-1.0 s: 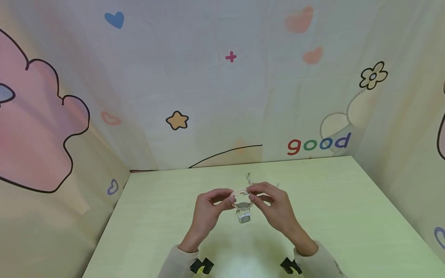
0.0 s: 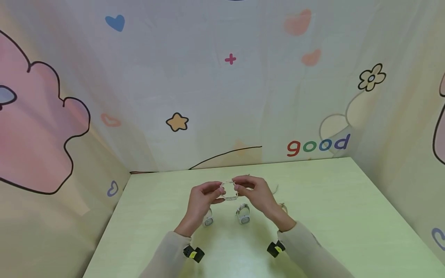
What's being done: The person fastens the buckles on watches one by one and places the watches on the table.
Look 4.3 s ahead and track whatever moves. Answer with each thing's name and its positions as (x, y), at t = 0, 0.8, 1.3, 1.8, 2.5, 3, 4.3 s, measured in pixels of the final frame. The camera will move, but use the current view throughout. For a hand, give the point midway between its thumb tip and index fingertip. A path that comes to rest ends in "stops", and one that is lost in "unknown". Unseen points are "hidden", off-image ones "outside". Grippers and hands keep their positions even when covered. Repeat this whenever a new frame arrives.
right hand: (235, 181) (229, 176) (230, 175) (230, 177) (230, 182) (231, 183) (248, 173)

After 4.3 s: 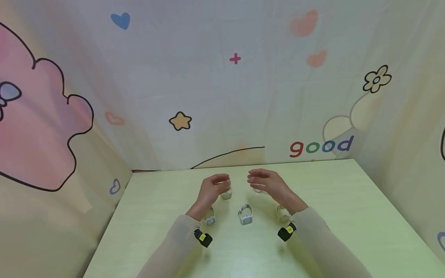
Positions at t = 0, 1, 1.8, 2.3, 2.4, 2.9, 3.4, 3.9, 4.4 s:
left hand: (231, 176) (248, 174) (250, 175) (253, 178) (254, 178) (253, 181) (253, 182) (253, 182) (258, 181)
right hand: (251, 173) (269, 173) (274, 184) (276, 186) stops

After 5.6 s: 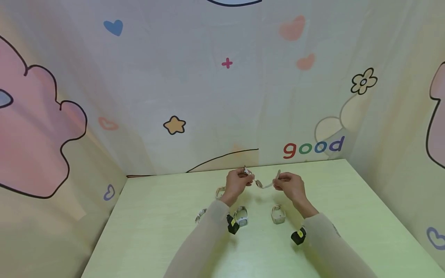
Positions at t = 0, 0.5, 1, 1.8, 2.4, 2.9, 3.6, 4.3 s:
white-strap round wristwatch: (260, 184) (258, 183) (253, 186) (248, 189) (248, 193) (247, 194) (245, 194) (243, 197)
left hand: (254, 173) (251, 173) (248, 175) (241, 173) (238, 175) (237, 175) (238, 179) (242, 184)
right hand: (274, 175) (272, 171) (267, 172) (264, 173) (262, 174) (260, 176) (255, 183) (251, 187)

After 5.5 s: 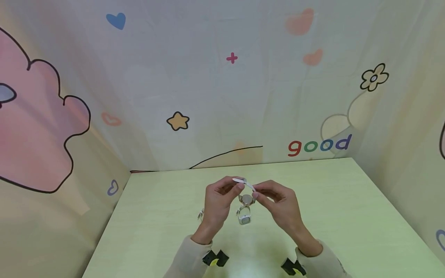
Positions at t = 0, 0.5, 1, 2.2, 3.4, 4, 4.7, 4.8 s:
left hand: (245, 180) (247, 182) (247, 183) (250, 187) (251, 190) stops

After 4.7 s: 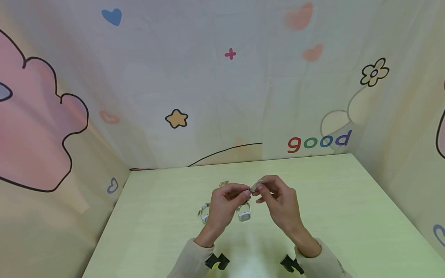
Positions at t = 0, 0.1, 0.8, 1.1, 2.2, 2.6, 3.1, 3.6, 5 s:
right hand: (257, 183) (257, 183) (253, 188) (252, 189) (253, 190) (252, 192) (252, 192) (254, 189) (254, 187)

